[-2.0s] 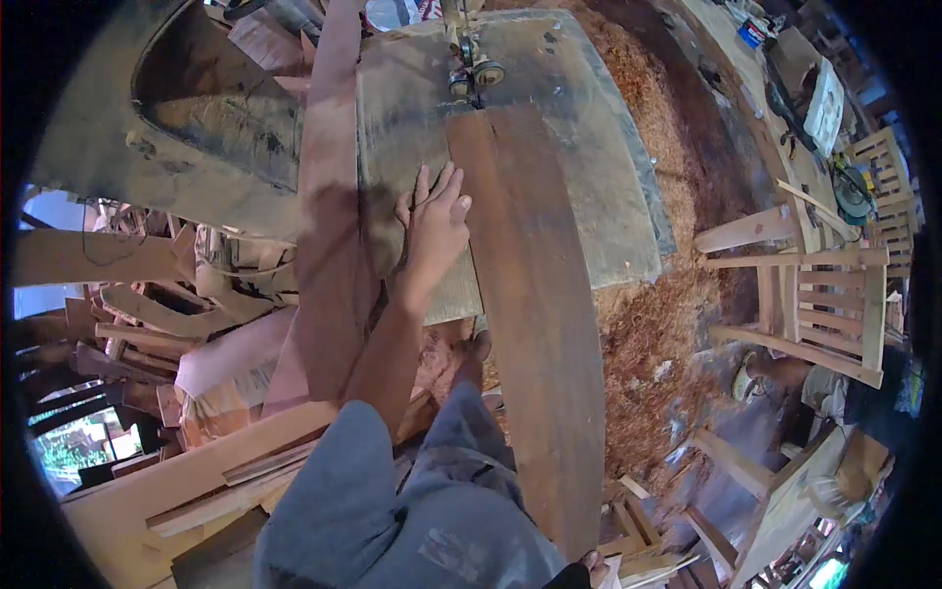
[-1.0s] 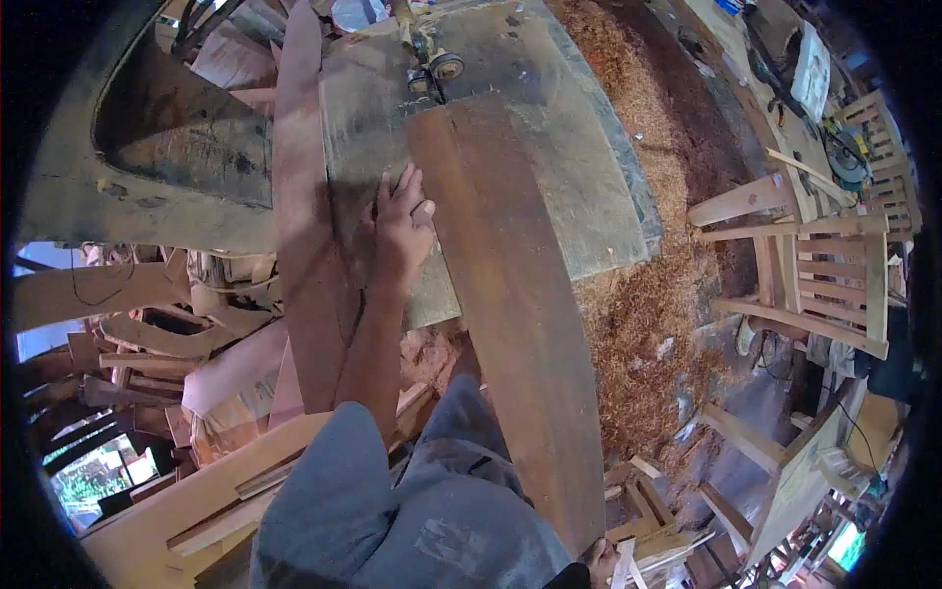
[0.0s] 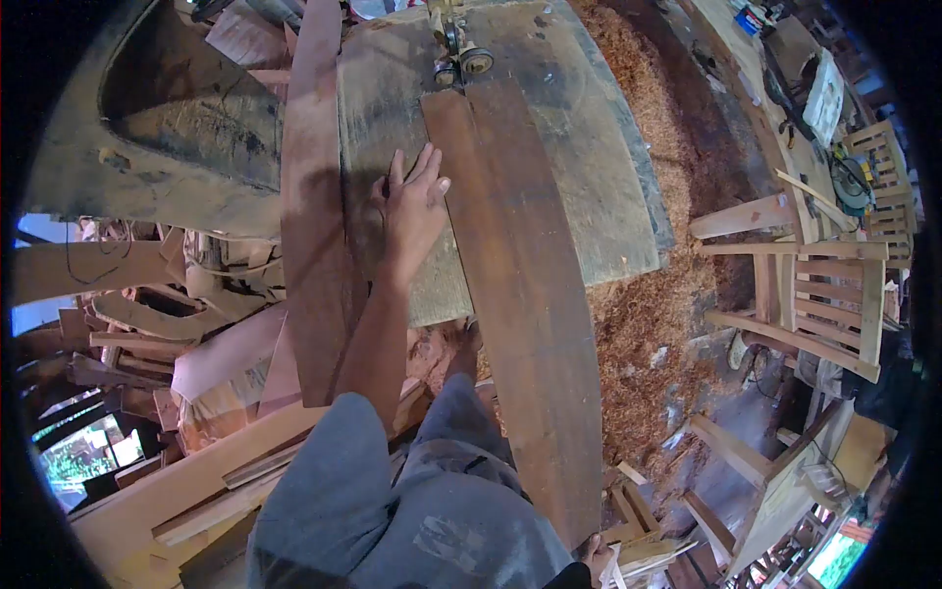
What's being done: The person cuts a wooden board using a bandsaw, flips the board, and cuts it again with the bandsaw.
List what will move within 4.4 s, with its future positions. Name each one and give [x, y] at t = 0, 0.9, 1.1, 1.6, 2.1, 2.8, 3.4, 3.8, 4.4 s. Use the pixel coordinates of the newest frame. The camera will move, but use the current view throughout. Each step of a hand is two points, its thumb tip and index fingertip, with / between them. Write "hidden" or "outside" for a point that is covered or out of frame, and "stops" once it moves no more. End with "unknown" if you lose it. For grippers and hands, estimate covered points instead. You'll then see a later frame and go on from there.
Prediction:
long brown wooden board: [527, 293] [522, 284] [521, 282] [522, 278] [518, 275] [516, 268] [516, 264] stops
right hand: [595, 535]/[586, 549] [591, 533]/[581, 547] [588, 532]/[580, 544] [587, 530]/[582, 534] [580, 530]/[577, 538] [584, 520]/[577, 537] [585, 520]/[575, 535] [584, 520]/[576, 533] [587, 510]/[578, 523]

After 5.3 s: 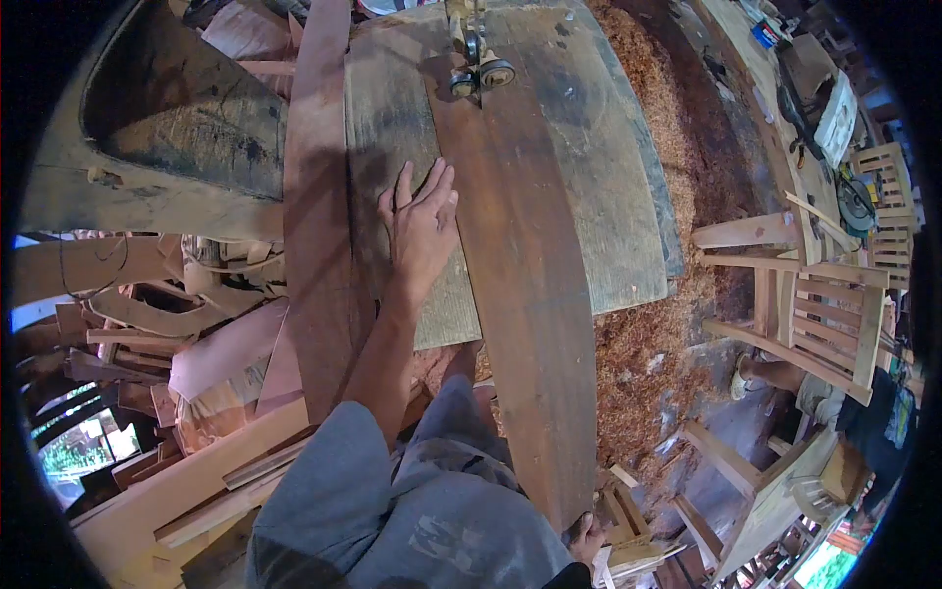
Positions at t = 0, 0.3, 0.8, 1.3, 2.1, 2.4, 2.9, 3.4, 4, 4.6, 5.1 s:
long brown wooden board: [527, 275] [527, 273] [525, 272] [524, 268] [523, 264] [521, 262] [521, 260] [520, 255] [519, 252] [517, 247] [517, 244]
right hand: [588, 514]/[577, 529] [586, 512]/[576, 524] [586, 511]/[576, 522] [585, 507]/[575, 520] [581, 506]/[572, 516] [578, 504]/[571, 512] [578, 501]/[568, 509] [575, 498]/[572, 506] [576, 494]/[568, 506] [575, 489]/[566, 506] [573, 487]/[568, 501]

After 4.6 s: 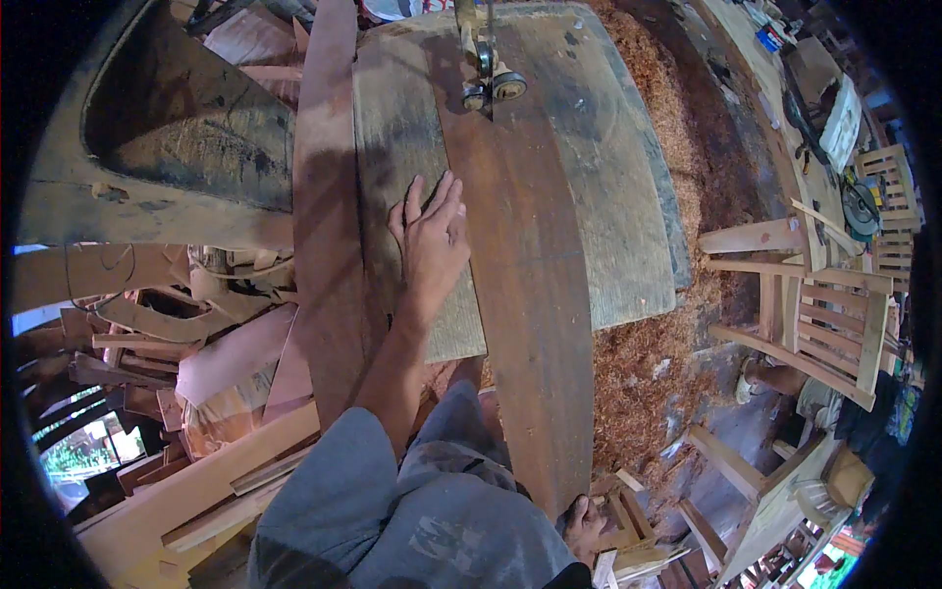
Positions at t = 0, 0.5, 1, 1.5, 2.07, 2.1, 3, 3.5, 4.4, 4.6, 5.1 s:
long brown wooden board: [528, 261] [528, 258] [528, 255] [526, 252] [526, 248] [526, 248] [526, 242] [526, 240] [524, 236] stops
right hand: [583, 497]/[573, 513] [580, 494]/[575, 508] [582, 491]/[577, 503] [583, 489]/[577, 497] [581, 485]/[576, 498] [581, 485]/[576, 497] [582, 477]/[574, 489] [582, 474]/[572, 487] [584, 465]/[573, 485] stops

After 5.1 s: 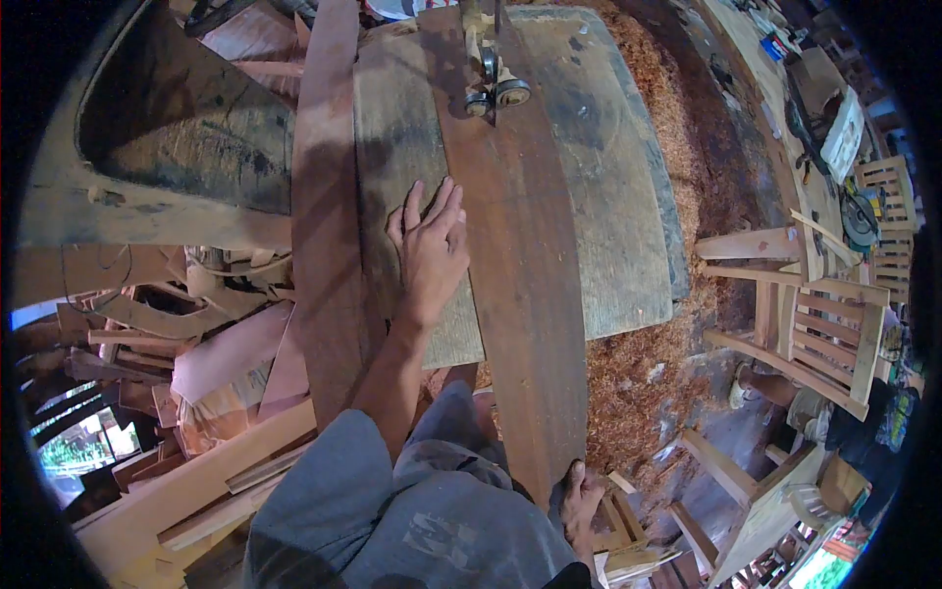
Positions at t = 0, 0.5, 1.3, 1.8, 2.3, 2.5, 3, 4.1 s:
long brown wooden board: [523, 239] [522, 236] [521, 233] [518, 228] [517, 224] [517, 222] [515, 218] [517, 227]
right hand: [576, 464]/[570, 484] [574, 461]/[568, 481] [573, 454]/[564, 476] [572, 449]/[562, 470] [572, 443]/[563, 466] [571, 440]/[563, 458] [572, 432]/[562, 452] [569, 473]/[564, 489]

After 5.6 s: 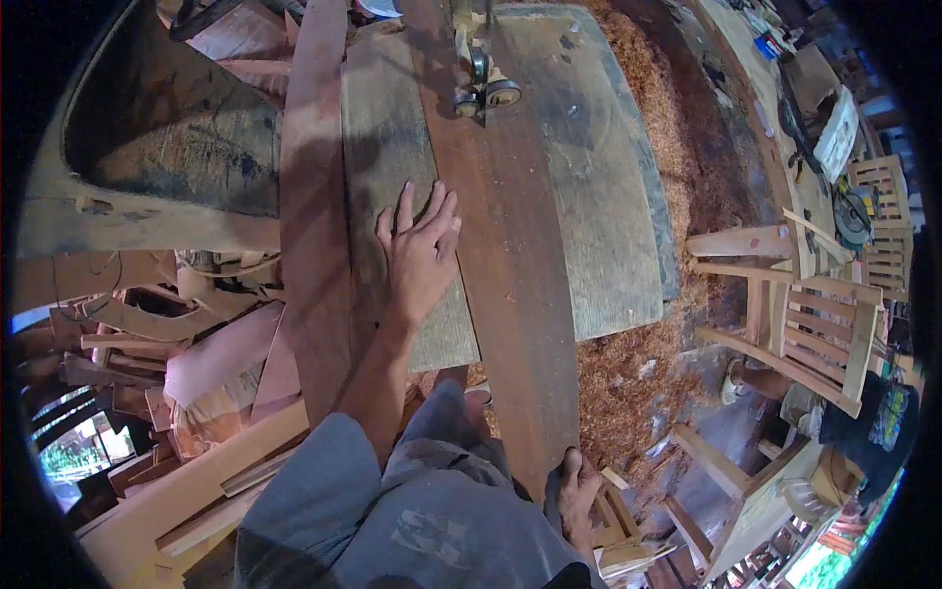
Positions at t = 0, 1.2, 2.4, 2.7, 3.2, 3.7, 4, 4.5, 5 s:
long brown wooden board: [509, 219] [508, 213] [508, 212] [508, 210] [506, 207] [504, 203] [505, 203] [504, 201] [501, 195]

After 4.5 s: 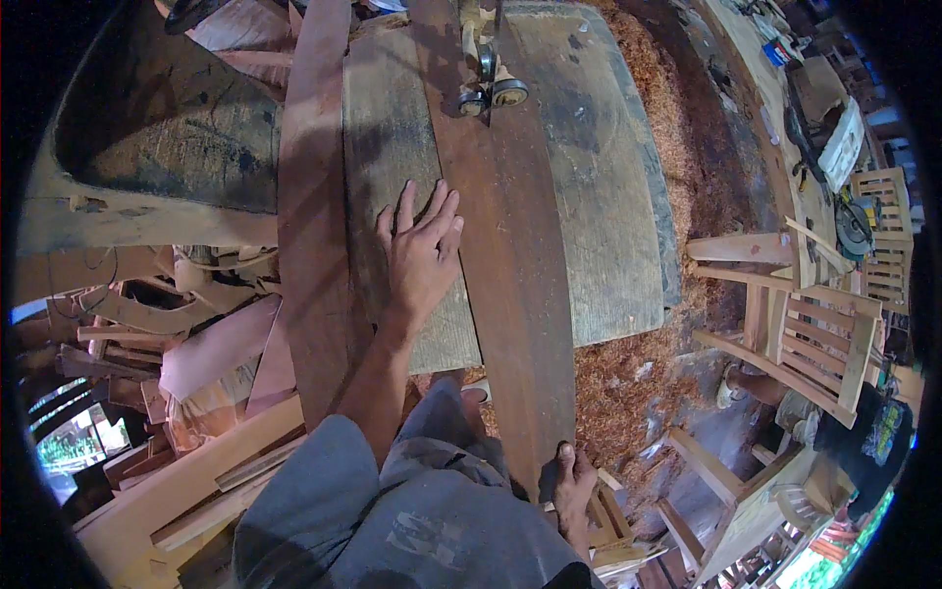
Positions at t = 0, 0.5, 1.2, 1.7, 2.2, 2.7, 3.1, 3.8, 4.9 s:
long brown wooden board: [506, 202] [504, 197] [503, 194] [504, 192] [503, 189] [502, 186] [501, 183] stops
right hand: [566, 444]/[557, 463] [565, 440]/[558, 460] [565, 435]/[557, 455] [568, 423]/[561, 448] [566, 417]/[557, 439] [566, 409]/[558, 432] [564, 406]/[556, 427] [562, 398]/[556, 421] [562, 382]/[553, 412]

